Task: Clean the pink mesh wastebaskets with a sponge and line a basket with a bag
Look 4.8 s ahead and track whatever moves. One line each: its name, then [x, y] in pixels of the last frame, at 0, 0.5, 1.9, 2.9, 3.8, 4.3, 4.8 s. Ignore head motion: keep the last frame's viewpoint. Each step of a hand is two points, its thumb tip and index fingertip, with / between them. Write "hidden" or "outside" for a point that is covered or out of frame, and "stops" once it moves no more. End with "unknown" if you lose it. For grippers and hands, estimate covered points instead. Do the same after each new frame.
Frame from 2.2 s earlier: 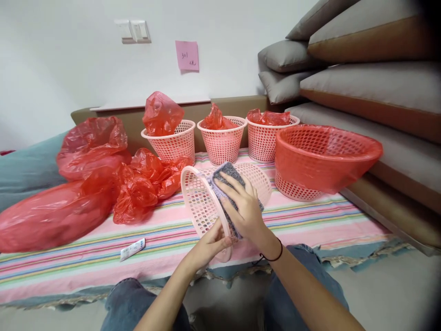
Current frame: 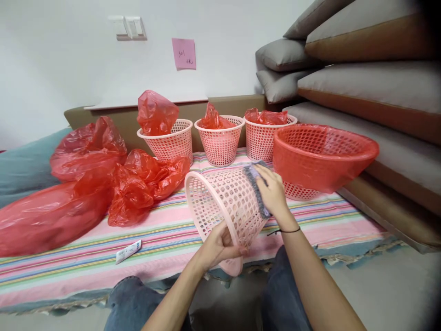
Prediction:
gray and purple sponge: [258, 188] [240, 194] [248, 194] [256, 196] [247, 200] [247, 201] [267, 191]
left hand: [250, 253]/[249, 216] [249, 248]/[245, 217] [248, 272]/[250, 231] [245, 245]/[241, 214] unknown
right hand: [259, 177]/[252, 166] [240, 189]/[231, 174] [248, 187]/[242, 174] [258, 184]/[252, 174] [246, 193]/[240, 179] [247, 193]/[241, 179] [268, 178]/[266, 170]

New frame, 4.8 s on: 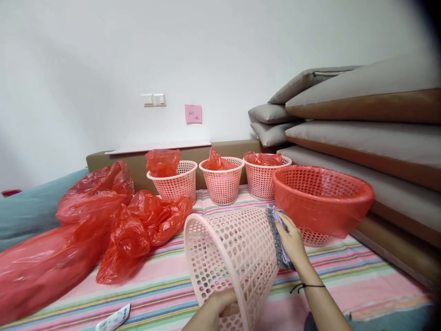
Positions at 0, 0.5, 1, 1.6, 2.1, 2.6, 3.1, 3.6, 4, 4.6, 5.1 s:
pink mesh wastebasket: [233, 259] [229, 258] [226, 254] hidden hidden [233, 256] [234, 260] [239, 263] [240, 258] [241, 278] [242, 265]
gray and purple sponge: [278, 236] [245, 249] [244, 250] [248, 259] [250, 255] [248, 255] [279, 238] [278, 245] [248, 258] [288, 247] [283, 249]
left hand: outside/[251, 288] [232, 271]/[231, 237] [250, 310]/[245, 252] unknown
right hand: [276, 221]/[273, 211] [234, 261]/[224, 240] [240, 258]/[230, 238] [245, 253]/[234, 234] [248, 248]/[238, 231] [246, 248]/[236, 230] [279, 223]/[275, 214] [276, 230]/[271, 216] [241, 262]/[229, 241] [284, 230]/[277, 218] [278, 230]/[271, 217]

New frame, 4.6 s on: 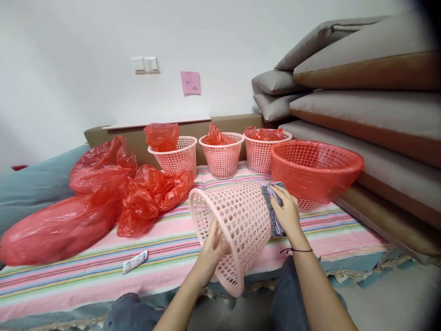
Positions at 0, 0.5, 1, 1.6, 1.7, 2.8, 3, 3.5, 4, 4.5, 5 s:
pink mesh wastebasket: [233, 228] [235, 221] [234, 219] [233, 223] [233, 221] [227, 227] [226, 229] [227, 228] [226, 224] [211, 211] [203, 224]
gray and purple sponge: [275, 209] [270, 210] [236, 221] [255, 213] [243, 220] [265, 216] [267, 217] [272, 213] [253, 220] [278, 218] [271, 212]
left hand: [232, 244]/[230, 213] [235, 280]/[237, 243] [237, 268]/[235, 239] [243, 272]/[245, 257] [243, 269]/[243, 259] [246, 290]/[247, 239] [252, 305]/[251, 251] [241, 313]/[253, 268] [225, 297]/[238, 274] [169, 229]/[163, 219] [218, 190]/[219, 179]
right hand: [273, 196]/[268, 186] [268, 195]/[263, 185] [224, 232]/[212, 215] [253, 209]/[246, 196] [237, 221]/[227, 205] [263, 205]/[257, 194] [265, 203]/[260, 193] [272, 198]/[267, 190] [251, 212]/[243, 199] [280, 201]/[275, 194] unknown

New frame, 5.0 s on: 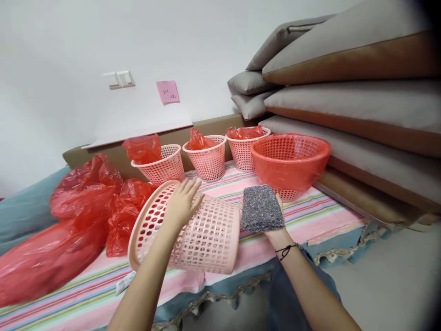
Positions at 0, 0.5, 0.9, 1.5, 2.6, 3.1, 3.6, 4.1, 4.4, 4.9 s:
pink mesh wastebasket: [189, 232] [195, 222] [194, 218] [191, 215] [192, 221] [195, 228] [192, 217] [197, 226] [193, 226] [188, 241]
gray and purple sponge: [254, 209] [245, 204] [241, 207] [232, 208] [239, 218] [249, 225] [247, 245] [244, 207] [242, 221] [244, 239]
left hand: [200, 196]/[201, 185] [210, 187]/[208, 188] [212, 183]/[207, 189] [214, 182]/[209, 188] [160, 192]/[157, 204] [155, 203]/[154, 215] [147, 221]/[151, 215] [154, 224]/[158, 238] [153, 224]/[158, 234] [156, 211]/[159, 226]

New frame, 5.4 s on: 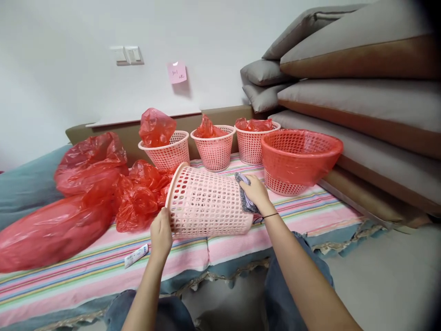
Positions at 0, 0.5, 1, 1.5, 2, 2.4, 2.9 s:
pink mesh wastebasket: [208, 202] [208, 207] [211, 205] [208, 199] [208, 197] [208, 193] [217, 186]
gray and purple sponge: [246, 193] [252, 220] [248, 192] [249, 226] [274, 209] stops
left hand: [166, 208]/[169, 222] [172, 189]/[174, 206] [173, 203]/[175, 215] [171, 193]/[174, 213] [174, 189]/[176, 207] [174, 186]/[174, 204] [196, 184]/[189, 186]
right hand: [242, 181]/[240, 176] [246, 217]/[245, 202] [243, 182]/[240, 179] [243, 227]/[242, 211] [266, 203]/[263, 192] [260, 200]/[256, 194] [256, 207]/[253, 199]

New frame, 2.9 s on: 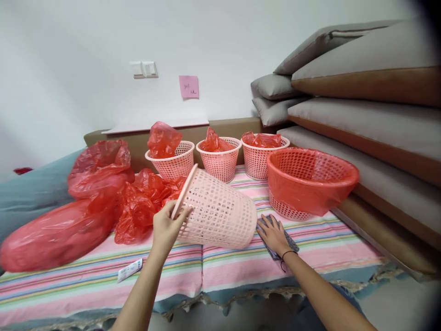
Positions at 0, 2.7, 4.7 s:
pink mesh wastebasket: [214, 211] [189, 217] [194, 238]
red plastic bag: [138, 214] [138, 214] [286, 82]
left hand: [192, 208]/[186, 208] [91, 249]/[90, 229] [158, 216]/[148, 200]

